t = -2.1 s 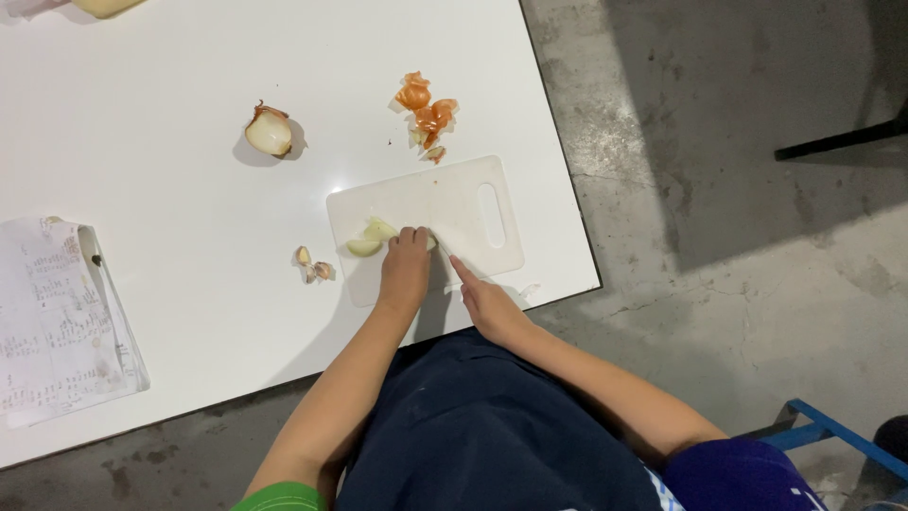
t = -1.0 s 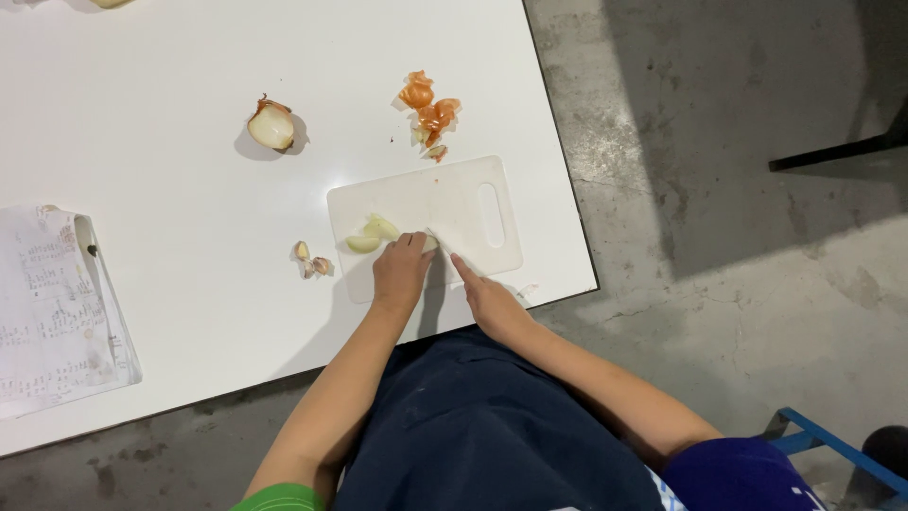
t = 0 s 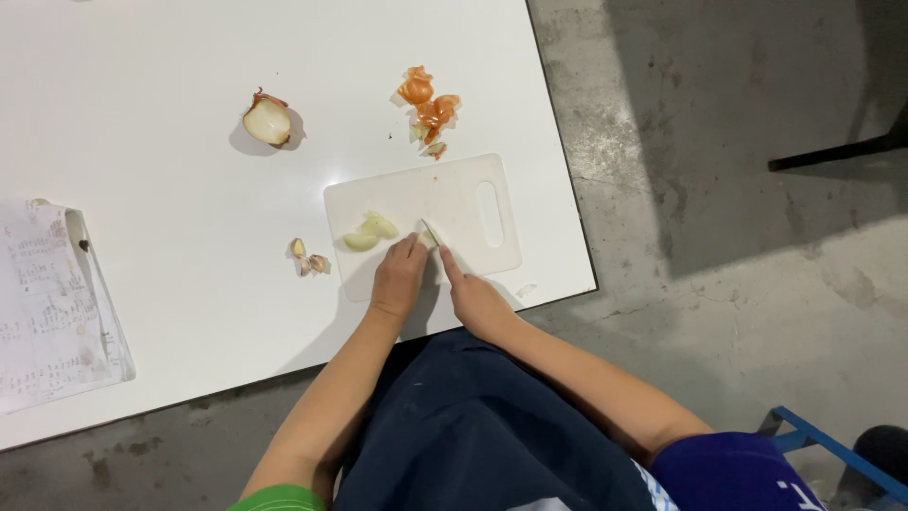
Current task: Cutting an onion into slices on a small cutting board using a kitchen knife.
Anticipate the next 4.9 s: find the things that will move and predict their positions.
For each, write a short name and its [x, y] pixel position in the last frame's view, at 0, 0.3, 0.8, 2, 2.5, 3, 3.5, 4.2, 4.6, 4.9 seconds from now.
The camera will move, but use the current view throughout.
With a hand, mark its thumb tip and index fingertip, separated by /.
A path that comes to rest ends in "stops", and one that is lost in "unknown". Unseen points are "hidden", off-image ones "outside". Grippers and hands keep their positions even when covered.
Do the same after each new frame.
left hand: [424, 257]/[419, 249] [424, 255]/[419, 248] [425, 255]/[419, 249] [428, 258]/[419, 243] [429, 251]/[416, 231] [423, 250]/[423, 244] stops

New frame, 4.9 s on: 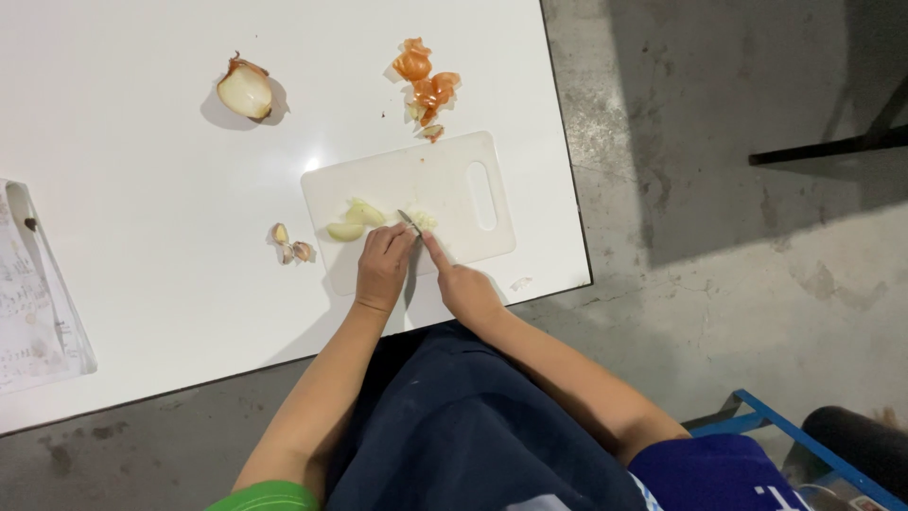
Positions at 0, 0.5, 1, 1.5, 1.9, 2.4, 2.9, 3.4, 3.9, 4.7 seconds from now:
right hand: [451, 276]/[436, 227] [452, 270]/[437, 229] [450, 279]/[437, 234] [453, 267]/[435, 224] [454, 272]/[441, 231] [453, 283]/[434, 238] [448, 264]/[433, 226] [451, 281]/[433, 239] [456, 283]/[429, 236] [455, 291]/[428, 246]

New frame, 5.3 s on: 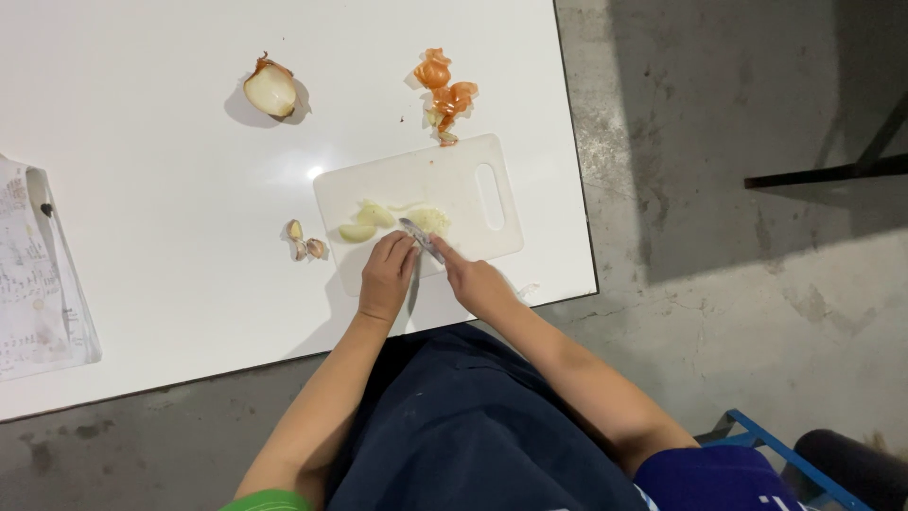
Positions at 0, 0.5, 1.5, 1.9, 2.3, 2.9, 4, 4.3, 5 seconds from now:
right hand: [449, 264]/[435, 228] [454, 291]/[432, 248] [452, 284]/[437, 241] [452, 289]/[431, 245] [451, 284]/[431, 238] [455, 287]/[430, 246] stops

